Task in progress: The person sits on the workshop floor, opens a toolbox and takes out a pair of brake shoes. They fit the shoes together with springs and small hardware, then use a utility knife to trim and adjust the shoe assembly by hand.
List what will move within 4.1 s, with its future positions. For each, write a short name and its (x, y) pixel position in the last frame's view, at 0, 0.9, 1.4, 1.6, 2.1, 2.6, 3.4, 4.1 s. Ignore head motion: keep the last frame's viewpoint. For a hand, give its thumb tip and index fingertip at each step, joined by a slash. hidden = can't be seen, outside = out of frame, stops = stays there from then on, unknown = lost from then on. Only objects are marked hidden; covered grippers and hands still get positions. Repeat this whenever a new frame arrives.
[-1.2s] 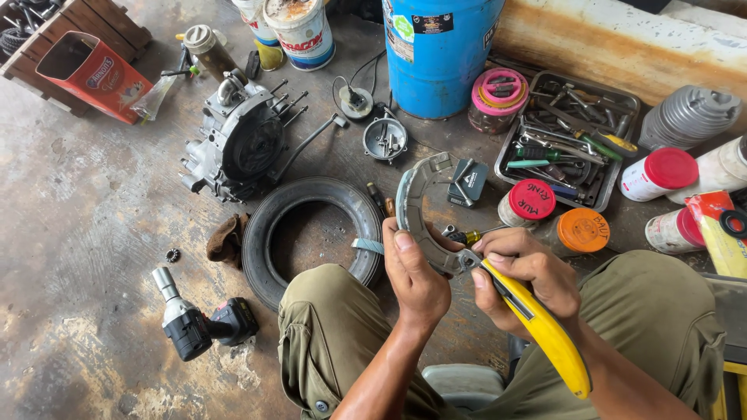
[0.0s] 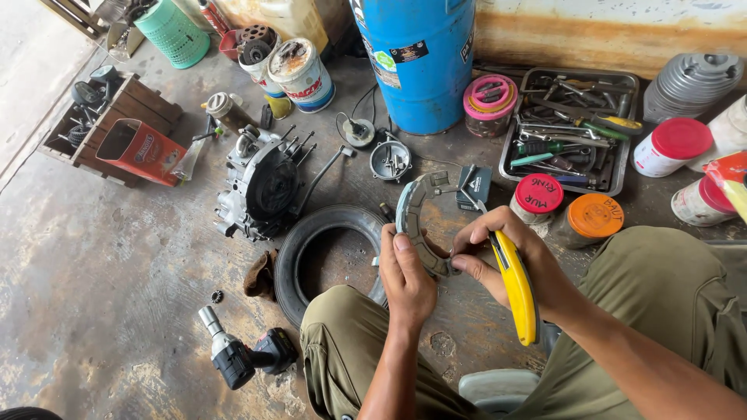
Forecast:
curved metal brake shoe: (412, 224) (401, 225) (400, 224) (400, 226) (426, 225) (427, 233) (425, 233) (412, 232)
yellow utility knife: (515, 285) (526, 268) (577, 254) (580, 273) (533, 279) (524, 290) (517, 291) (517, 285)
left hand: (391, 238)/(418, 234) (379, 235)/(410, 230) (394, 238)/(419, 221) (385, 241)/(415, 222) (401, 230)/(434, 228) (400, 229)/(437, 236) (397, 226)/(437, 235) (388, 228)/(429, 236)
right hand: (462, 259)/(481, 243) (467, 258)/(490, 226) (534, 220)/(522, 185) (522, 245)/(510, 221) (465, 283)/(459, 266) (457, 291)/(454, 273) (452, 289)/(451, 276) (450, 296)/(446, 279)

